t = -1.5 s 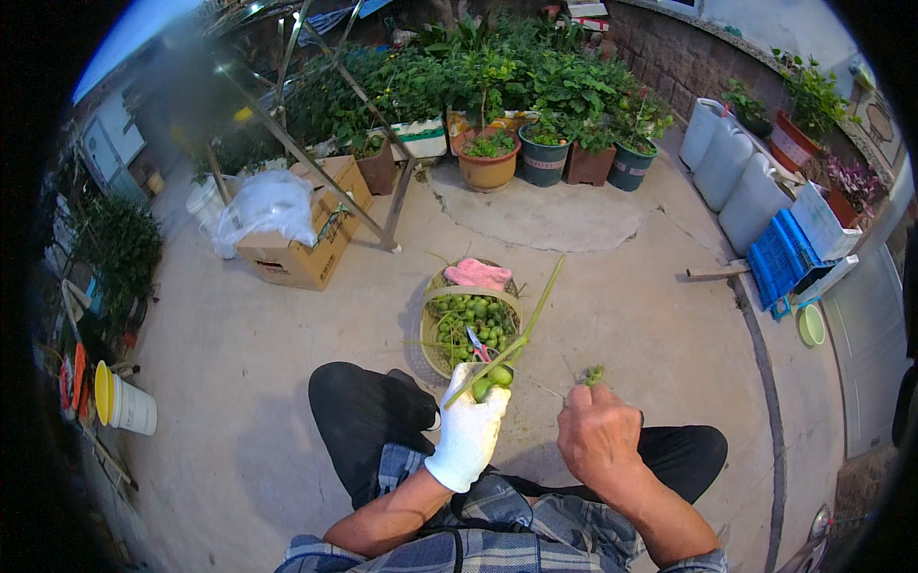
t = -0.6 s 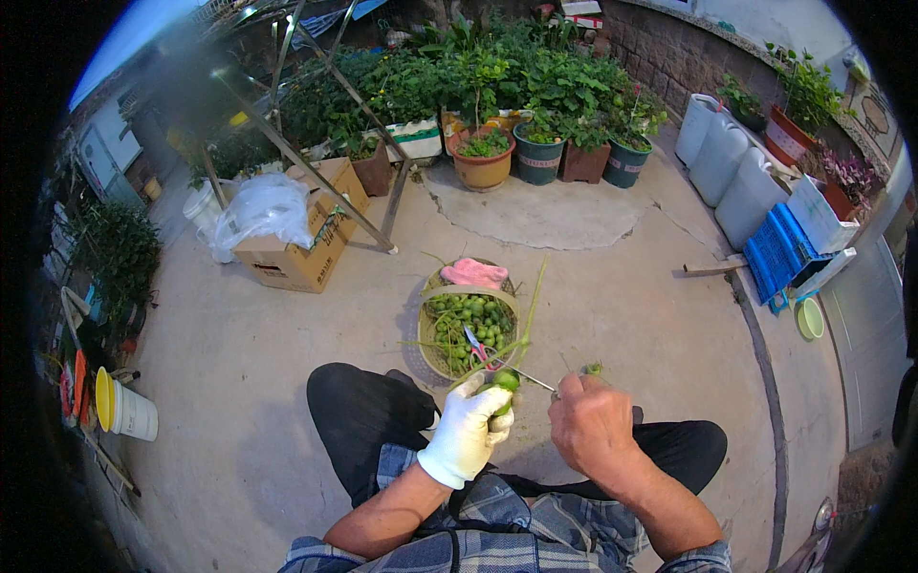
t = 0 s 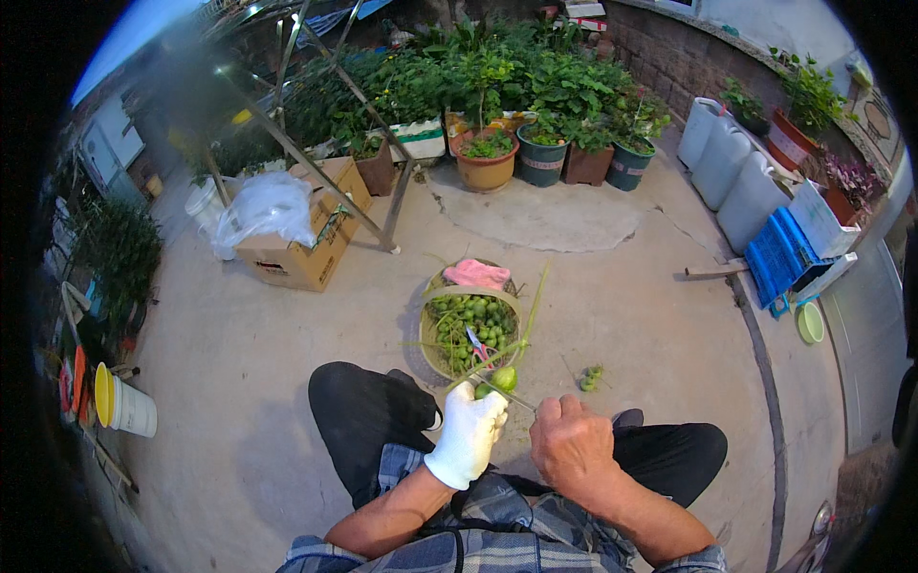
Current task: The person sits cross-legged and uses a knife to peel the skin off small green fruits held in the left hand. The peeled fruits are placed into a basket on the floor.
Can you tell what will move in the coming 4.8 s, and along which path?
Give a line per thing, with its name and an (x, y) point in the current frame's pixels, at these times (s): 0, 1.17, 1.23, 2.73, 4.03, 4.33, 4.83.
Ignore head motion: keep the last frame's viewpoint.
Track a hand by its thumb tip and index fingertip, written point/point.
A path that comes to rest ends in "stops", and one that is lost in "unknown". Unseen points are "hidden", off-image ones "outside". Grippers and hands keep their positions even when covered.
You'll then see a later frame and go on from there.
small knife: (514, 398) (508, 396) (510, 399) (503, 397) (514, 378) (513, 385) (523, 368)
left hand: (509, 394)/(507, 380) (506, 391)/(510, 379) (505, 390)/(509, 379) (502, 395)/(507, 383) (493, 394)/(488, 379) (494, 391)/(487, 380) (501, 392)/(506, 376)
right hand: (545, 417)/(556, 415) (543, 408)/(555, 406) (539, 416)/(550, 412) (530, 417)/(542, 415) (534, 409)/(544, 408) (534, 410)/(545, 410) (544, 392)/(555, 392)

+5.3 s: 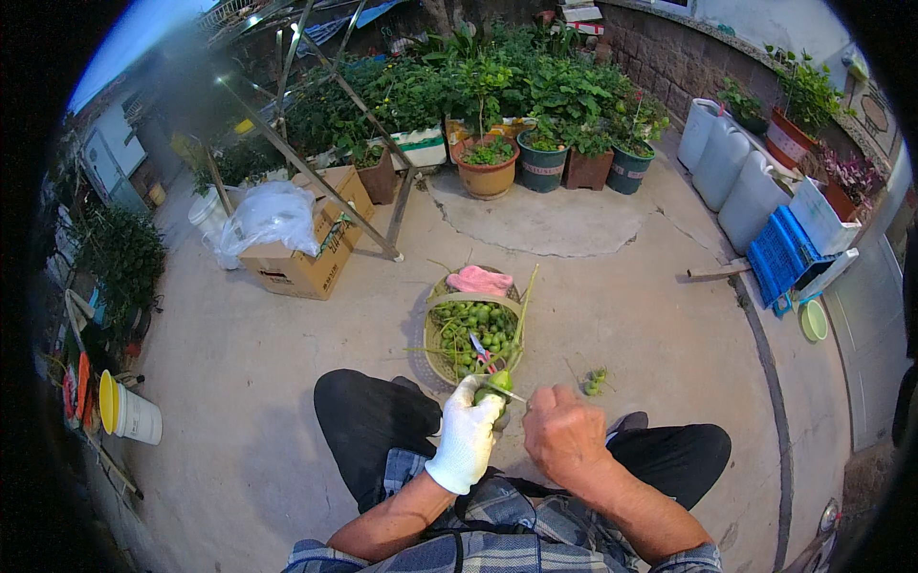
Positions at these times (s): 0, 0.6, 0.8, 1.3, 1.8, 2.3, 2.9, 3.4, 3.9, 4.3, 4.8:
small knife: (508, 394) (499, 392) (503, 392) (519, 378) (515, 378) (500, 395) (510, 399) (502, 399) (517, 384) (514, 381) (502, 399)

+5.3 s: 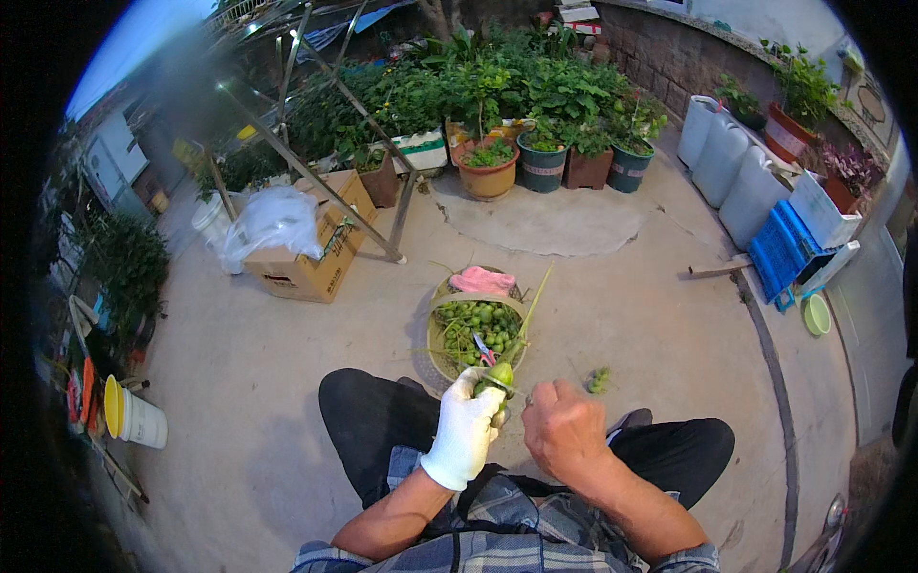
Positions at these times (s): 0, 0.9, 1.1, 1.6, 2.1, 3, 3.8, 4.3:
small knife: (508, 388) (515, 380) (520, 368) (505, 390) (506, 393) (520, 378) (504, 395) (518, 379)

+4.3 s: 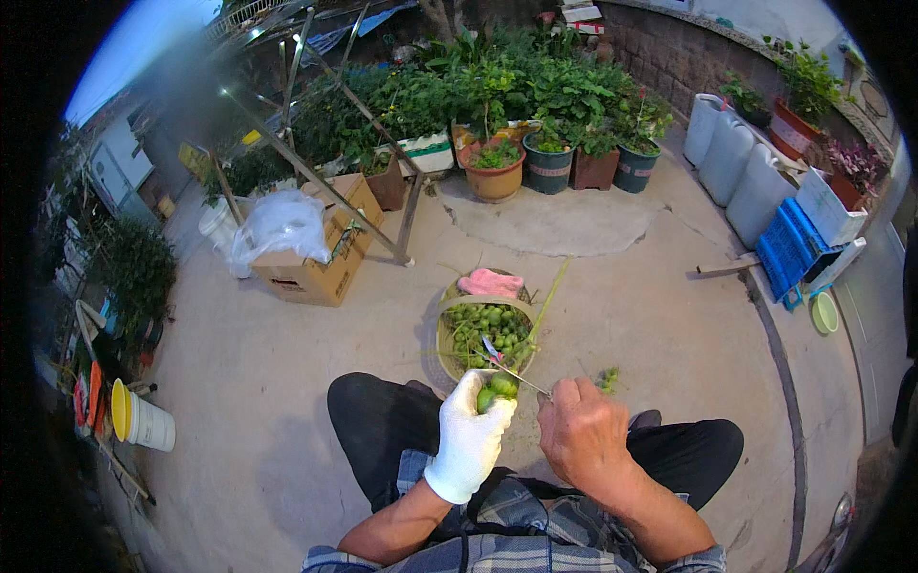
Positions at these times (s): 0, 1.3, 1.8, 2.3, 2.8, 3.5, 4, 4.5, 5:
small green gourd with long vine stem: (498, 391) (495, 395) (496, 394) (497, 394) (504, 401) stops
small knife: (528, 382) (526, 385) (512, 404) (524, 392) (531, 391) (527, 394) (531, 391) (523, 404) (519, 409)

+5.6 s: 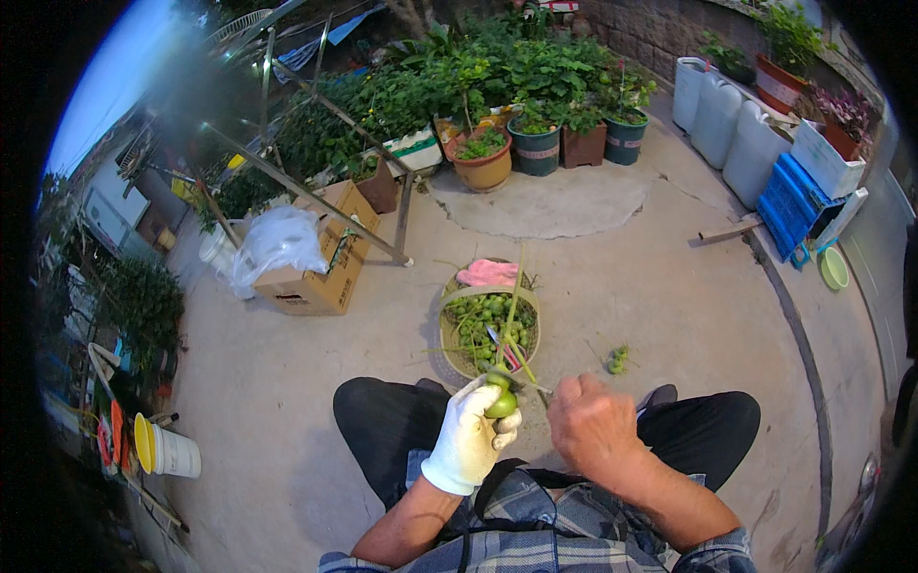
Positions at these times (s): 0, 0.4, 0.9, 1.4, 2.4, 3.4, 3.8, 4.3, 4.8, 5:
small knife: (528, 384) (567, 379) (535, 398) (531, 398) (531, 392) (534, 392) (538, 392) (545, 399) (539, 400) (538, 402)
left hand: (494, 387)/(506, 379) (487, 396)/(509, 375) (510, 397)/(513, 386) (507, 399)/(513, 392) (499, 400)/(514, 390) (498, 391)/(495, 388) (498, 390)/(517, 389) (505, 398)/(514, 390) stops
right hand: (553, 409)/(569, 408) (581, 405)/(596, 405) (566, 417)/(579, 414) (556, 415)/(570, 413) (557, 410)/(572, 408) (557, 414)/(571, 414) (566, 412)/(578, 410) (572, 425)/(585, 421) stops

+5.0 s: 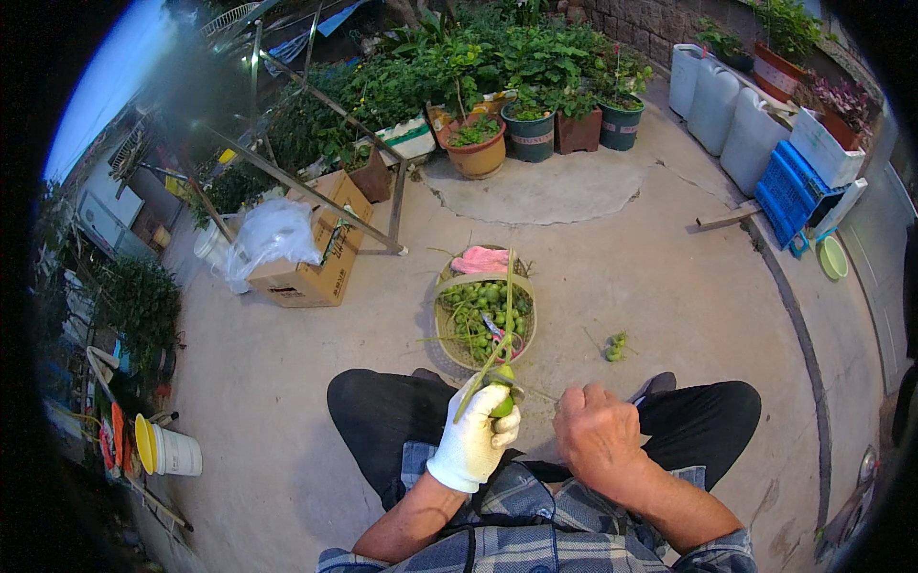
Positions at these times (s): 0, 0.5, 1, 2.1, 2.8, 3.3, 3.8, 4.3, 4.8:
small green gourd with long vine stem: (502, 393) (503, 391) (506, 391) (506, 389) (505, 388) (503, 389) (503, 393) (514, 370) (570, 355)
small knife: (534, 393) (533, 396) (541, 383) (542, 383) (537, 395) (536, 396) (531, 401) (547, 368) (599, 351)
left hand: (500, 389)/(506, 379) (499, 389)/(506, 377) (501, 387)/(508, 374) (500, 384)/(515, 375) (501, 388)/(512, 378) (494, 386)/(515, 380) (490, 385)/(520, 388) (502, 376)/(523, 347) (483, 411)/(484, 377)
right hand: (565, 416)/(577, 413) (565, 417)/(575, 414) (568, 412)/(578, 410) (566, 409)/(579, 409) (565, 416)/(578, 413) (563, 424)/(575, 418) (561, 417)/(574, 415) (527, 396)/(526, 383) (561, 381)/(574, 349)

